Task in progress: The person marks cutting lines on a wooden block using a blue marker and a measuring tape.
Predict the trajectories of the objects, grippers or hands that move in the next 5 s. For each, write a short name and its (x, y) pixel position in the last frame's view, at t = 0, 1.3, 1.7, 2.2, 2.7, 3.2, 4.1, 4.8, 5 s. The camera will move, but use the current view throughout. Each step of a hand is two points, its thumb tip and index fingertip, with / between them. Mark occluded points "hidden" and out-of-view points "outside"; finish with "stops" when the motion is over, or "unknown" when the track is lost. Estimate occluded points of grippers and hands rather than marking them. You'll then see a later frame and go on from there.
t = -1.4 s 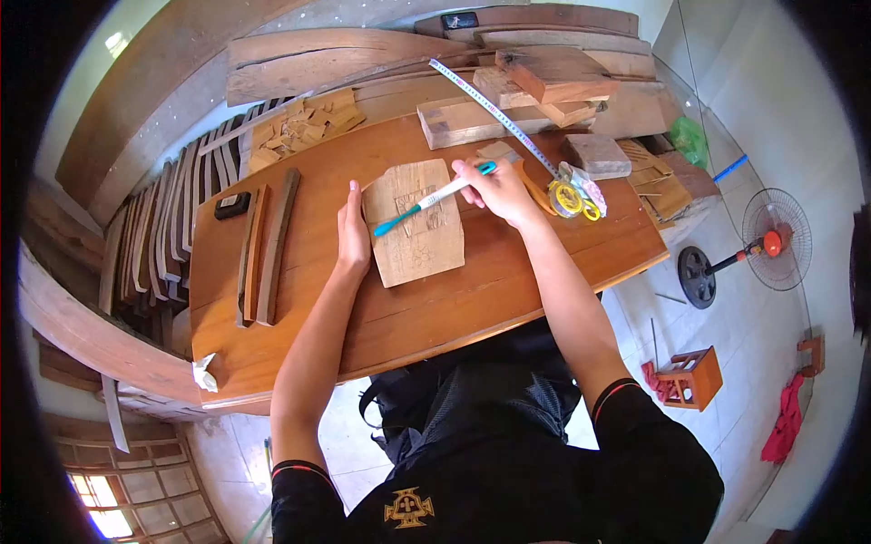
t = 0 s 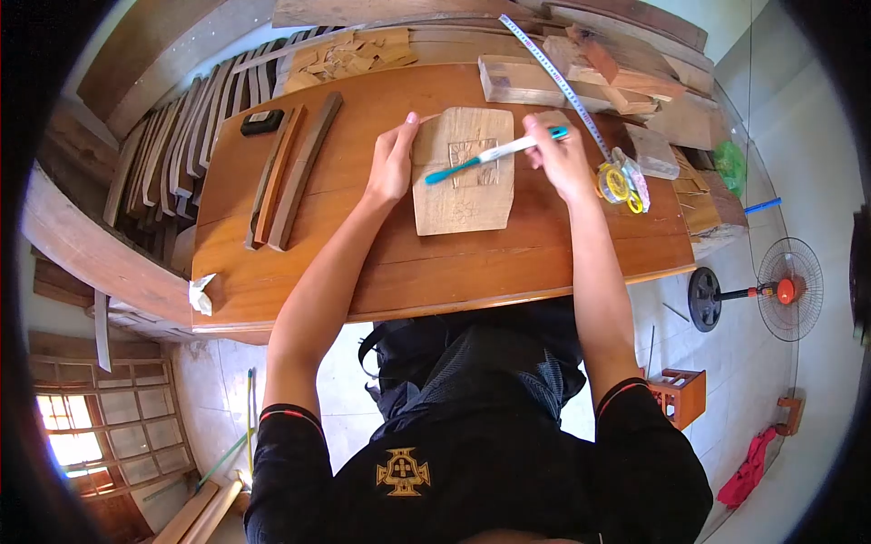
teal and white toothbrush: (495, 154) (529, 145) (525, 124) (502, 146) (510, 131) (501, 149) (503, 148) (510, 134) (502, 148)
left hand: (414, 115)/(436, 122) (432, 123)/(443, 120) (430, 122)/(446, 120) (423, 117)/(443, 120) (425, 118)/(447, 122) (430, 121)/(447, 123) stops
right hand: (533, 117)/(530, 139) (567, 110)/(553, 130) (566, 109)/(542, 123) (545, 114)/(526, 132) (552, 109)/(531, 127) (537, 117)/(522, 138) (542, 115)/(524, 134) (552, 112)/(531, 125) (540, 118)/(523, 133)

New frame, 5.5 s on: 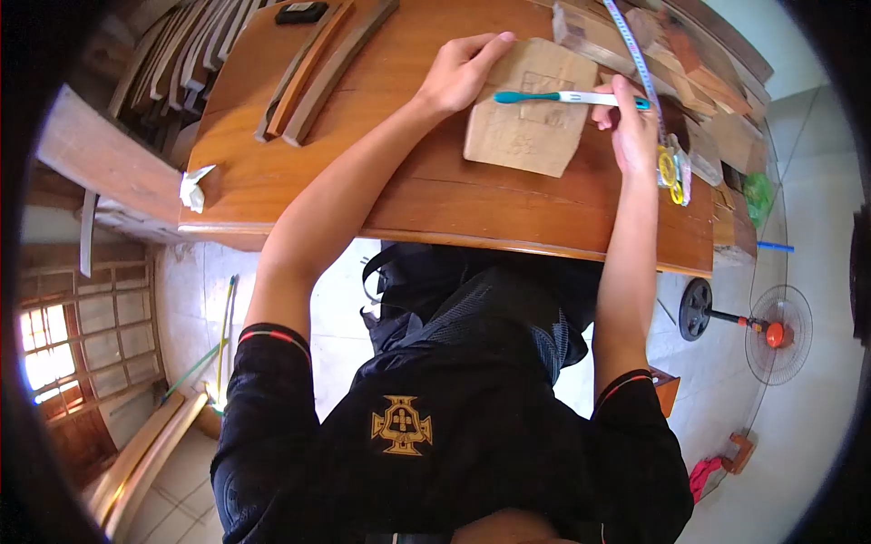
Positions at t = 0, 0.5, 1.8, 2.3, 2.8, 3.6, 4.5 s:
teal and white toothbrush: (572, 97) (585, 79) (584, 74) (583, 73) (578, 93) (570, 60) (588, 60)
left hand: (507, 38)/(508, 55) (509, 39)/(510, 61) (485, 27)/(505, 52) (483, 22)/(515, 49) stops
right hand: (617, 80)/(596, 88) (633, 77)/(614, 85) (626, 67)/(605, 78) (633, 62)/(611, 72) (627, 70)/(605, 85) (620, 43)/(597, 57) (638, 55)/(620, 50)

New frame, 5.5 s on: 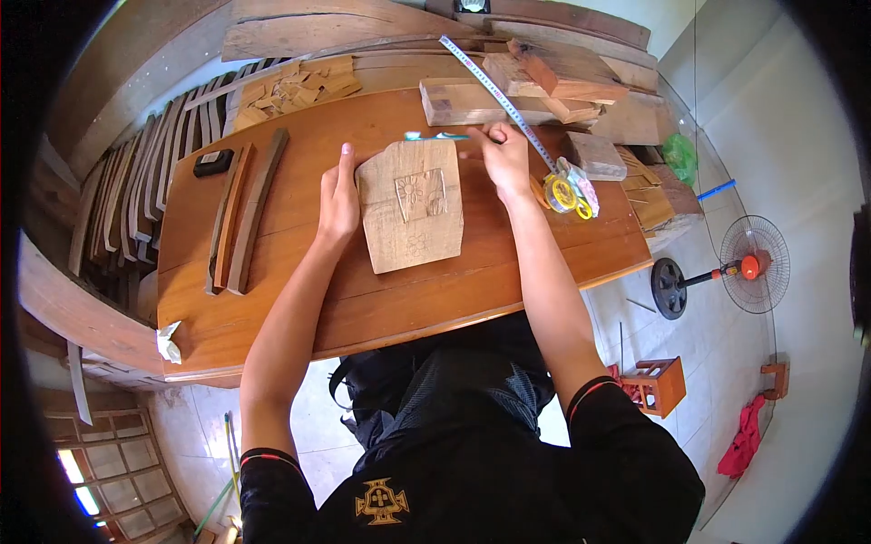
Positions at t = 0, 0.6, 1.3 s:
teal and white toothbrush: (446, 136) (447, 102) (418, 173)
carved light wooden block: (410, 205) (411, 200) (380, 225)
left hand: (347, 146)/(380, 157) (388, 161)/(388, 138) (317, 132)/(371, 179)
right hand: (470, 127)/(493, 143) (471, 132)/(461, 113) (455, 177)/(434, 169)

